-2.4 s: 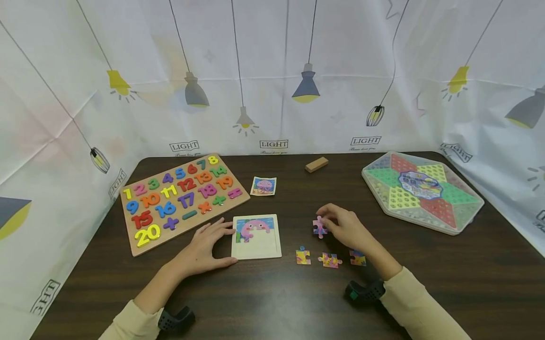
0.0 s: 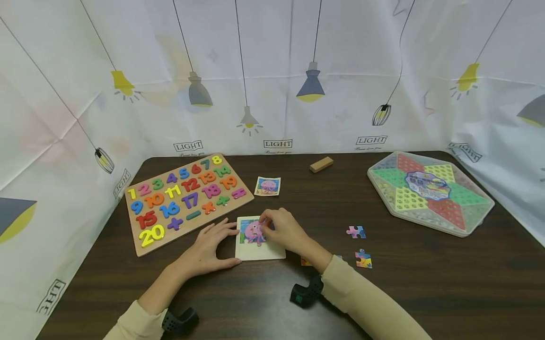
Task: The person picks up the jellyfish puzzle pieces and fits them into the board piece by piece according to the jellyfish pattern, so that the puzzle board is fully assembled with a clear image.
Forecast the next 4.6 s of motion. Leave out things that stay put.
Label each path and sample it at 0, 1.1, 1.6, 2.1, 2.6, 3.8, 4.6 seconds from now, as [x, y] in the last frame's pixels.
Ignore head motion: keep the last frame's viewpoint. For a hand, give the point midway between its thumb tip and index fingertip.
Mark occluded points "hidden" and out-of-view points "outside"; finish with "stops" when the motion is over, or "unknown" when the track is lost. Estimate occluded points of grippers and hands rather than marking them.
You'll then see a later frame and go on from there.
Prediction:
pink and blue jigsaw piece: [357, 231] [357, 231] [357, 231] [357, 232] [357, 233] [355, 232] [313, 227]
right hand: [270, 224] [278, 226] [307, 225] [335, 228] [355, 229] [359, 226] [318, 219]

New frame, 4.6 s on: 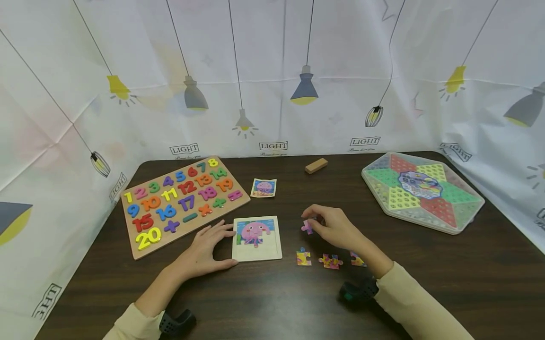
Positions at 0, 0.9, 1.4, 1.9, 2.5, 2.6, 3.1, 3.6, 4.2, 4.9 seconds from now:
pink and blue jigsaw piece: [308, 227] [272, 232] [267, 234] stops
right hand: [314, 218] [280, 224] [273, 224] [273, 226] [272, 230] [271, 230] [272, 233] [273, 234] [280, 237] [307, 249]

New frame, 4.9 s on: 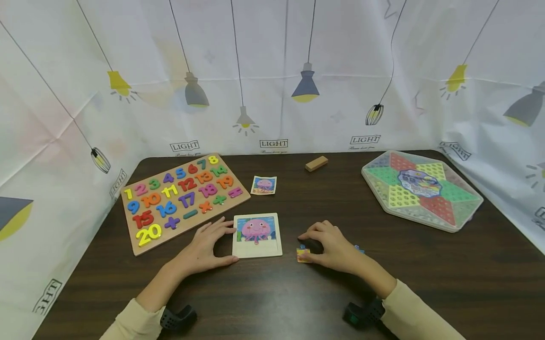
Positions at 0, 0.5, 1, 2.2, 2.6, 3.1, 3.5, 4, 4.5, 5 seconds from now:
yellow corner jigsaw piece: [303, 255] [303, 255] [302, 255] [291, 247] [283, 245] [263, 242] [249, 243] [243, 244] stops
right hand: [307, 246] [311, 251] [309, 251] [300, 238] [290, 235] [275, 233] [261, 233] [255, 235] [254, 238] [252, 241]

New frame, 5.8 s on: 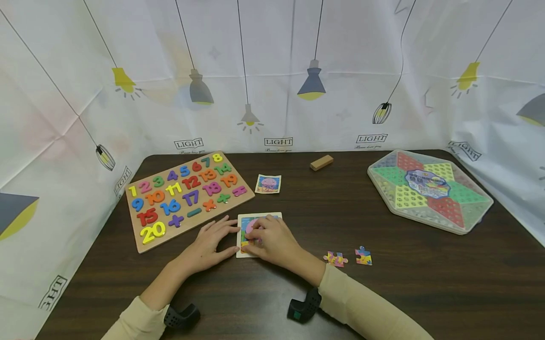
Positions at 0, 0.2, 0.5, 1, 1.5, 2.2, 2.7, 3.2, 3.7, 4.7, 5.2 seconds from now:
yellow and pink two-tab jigsaw piece: [336, 259] [336, 259] [336, 259] [336, 259] [336, 260] [336, 261] [335, 260] [337, 256] [321, 249] [281, 239] [263, 244]
right hand: [256, 243] [256, 242] [256, 242] [272, 241] [304, 243] [336, 256] [338, 259] [340, 255] [327, 240] [288, 232] [272, 236]

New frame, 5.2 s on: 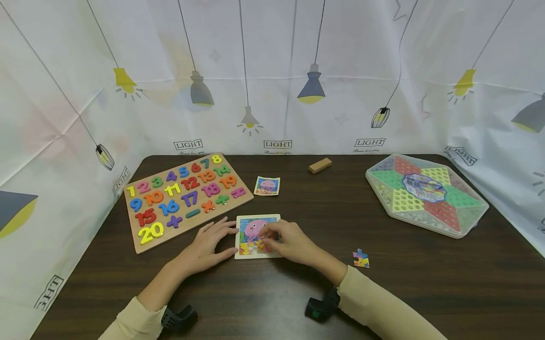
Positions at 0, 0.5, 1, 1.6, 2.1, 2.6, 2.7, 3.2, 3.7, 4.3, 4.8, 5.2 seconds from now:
right hand: [270, 238] [266, 239] [264, 242] [264, 245] [274, 244] [300, 240] [307, 239] [339, 237] [358, 247] [364, 257] stops

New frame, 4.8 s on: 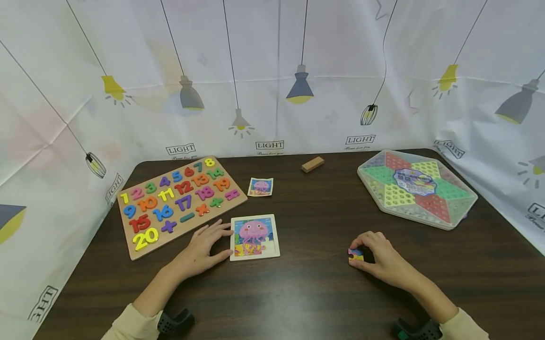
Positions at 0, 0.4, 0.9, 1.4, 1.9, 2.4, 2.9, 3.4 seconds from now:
blue, purple and yellow corner jigsaw piece: [356, 255] [354, 254] [341, 248] [315, 243] [285, 239] [267, 244] [266, 245] hidden
right hand: [357, 254] [354, 254] [341, 247] [317, 239] [288, 233] [272, 239] [270, 241] unknown

